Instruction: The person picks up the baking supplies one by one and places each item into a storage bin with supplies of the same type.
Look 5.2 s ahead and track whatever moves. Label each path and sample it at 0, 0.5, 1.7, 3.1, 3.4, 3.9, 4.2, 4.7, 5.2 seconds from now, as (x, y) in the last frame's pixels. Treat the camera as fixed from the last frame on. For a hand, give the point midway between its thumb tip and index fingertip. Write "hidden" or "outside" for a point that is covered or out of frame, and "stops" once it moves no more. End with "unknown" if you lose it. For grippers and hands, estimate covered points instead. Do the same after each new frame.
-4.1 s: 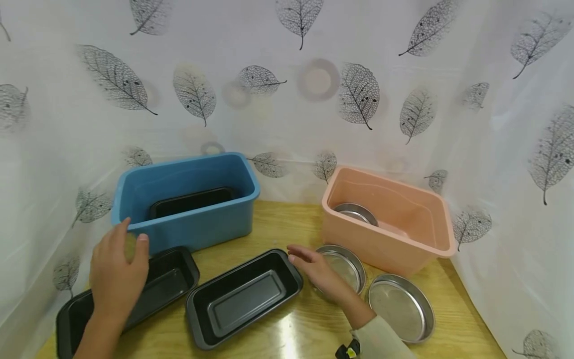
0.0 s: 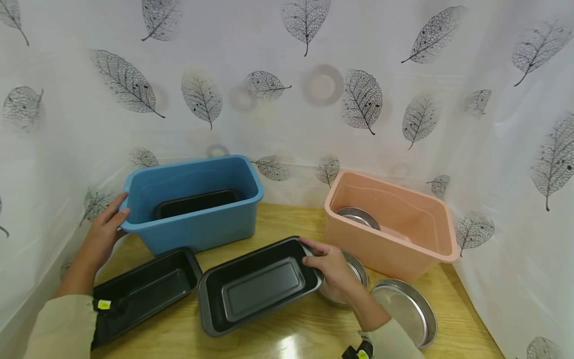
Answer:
dark rectangular loaf pan: (260, 285) (263, 254) (220, 183) (197, 190) (193, 193) (195, 196) (194, 199) (194, 202) (194, 206)
right hand: (300, 250) (306, 222) (264, 160) (227, 164) (221, 168) (218, 173) (217, 178) (221, 176) (219, 171)

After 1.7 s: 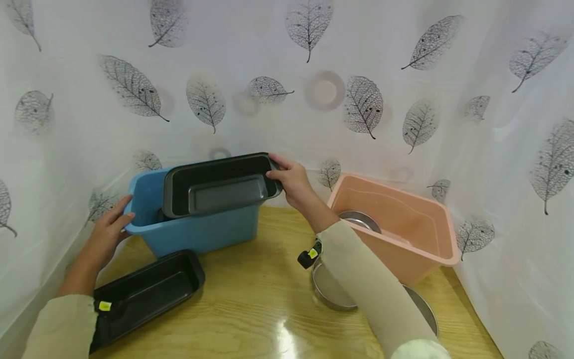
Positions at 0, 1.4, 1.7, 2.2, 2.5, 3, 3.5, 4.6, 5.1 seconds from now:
dark rectangular loaf pan: (223, 185) (201, 192) (196, 195) (198, 198) (197, 201) (197, 205) stops
right hand: (266, 163) (230, 167) (224, 171) (221, 176) (220, 181) (224, 179) (222, 174) (222, 192) (220, 223)

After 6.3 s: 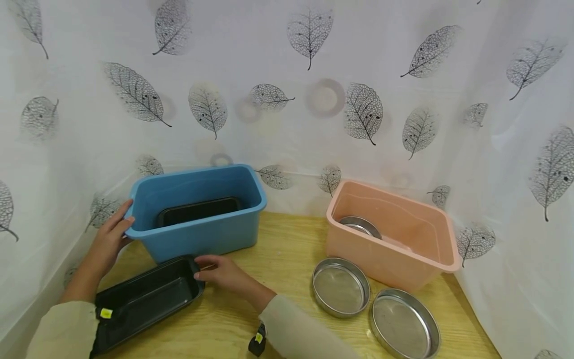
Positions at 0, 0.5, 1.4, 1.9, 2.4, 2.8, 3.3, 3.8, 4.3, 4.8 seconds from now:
dark rectangular loaf pan: (142, 305) (142, 305) (143, 305) (144, 305) (152, 300) (163, 297) (185, 288) (206, 276) (203, 257) (199, 230)
right hand: (193, 269) (187, 272) (183, 270) (186, 270) (198, 265) (209, 263) (229, 257) (250, 246) (255, 229) (254, 207)

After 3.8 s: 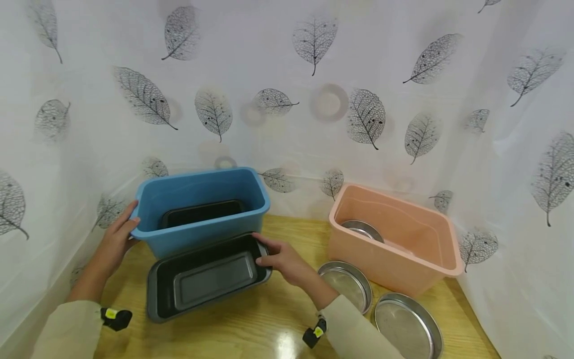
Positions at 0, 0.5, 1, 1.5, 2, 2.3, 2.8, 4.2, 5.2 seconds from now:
dark rectangular loaf pan: (210, 276) (208, 258) (204, 231) (207, 205) (216, 182) (214, 184) (207, 194) (200, 204) (204, 214)
right hand: (253, 248) (259, 231) (259, 208) (258, 187) (260, 169) (254, 169) (239, 174) (223, 182) (229, 175)

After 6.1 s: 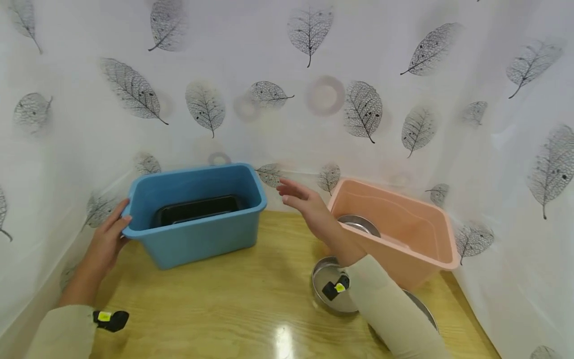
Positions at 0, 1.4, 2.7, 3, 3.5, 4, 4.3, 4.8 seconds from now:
left hand: (128, 207) (147, 199) (277, 239) (279, 243) (293, 254) (307, 258) (314, 260) (322, 267)
right hand: (280, 189) (403, 203) (457, 241) (455, 247) stops

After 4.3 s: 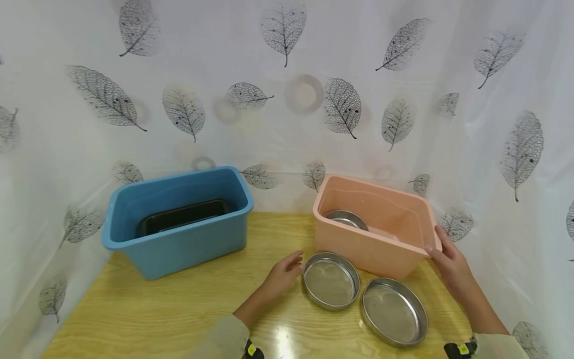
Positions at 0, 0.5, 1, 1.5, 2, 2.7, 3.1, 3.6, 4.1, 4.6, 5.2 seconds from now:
round metal flour sieve: (331, 280) (332, 281) (333, 282) (331, 283) (325, 286) (327, 284) (334, 271) (340, 242) (348, 209) (358, 200) (367, 205)
left hand: (303, 258) (311, 265) (312, 267) (310, 266) (308, 265) (307, 264) (310, 252) (315, 225) (324, 194) (340, 185) (353, 189)

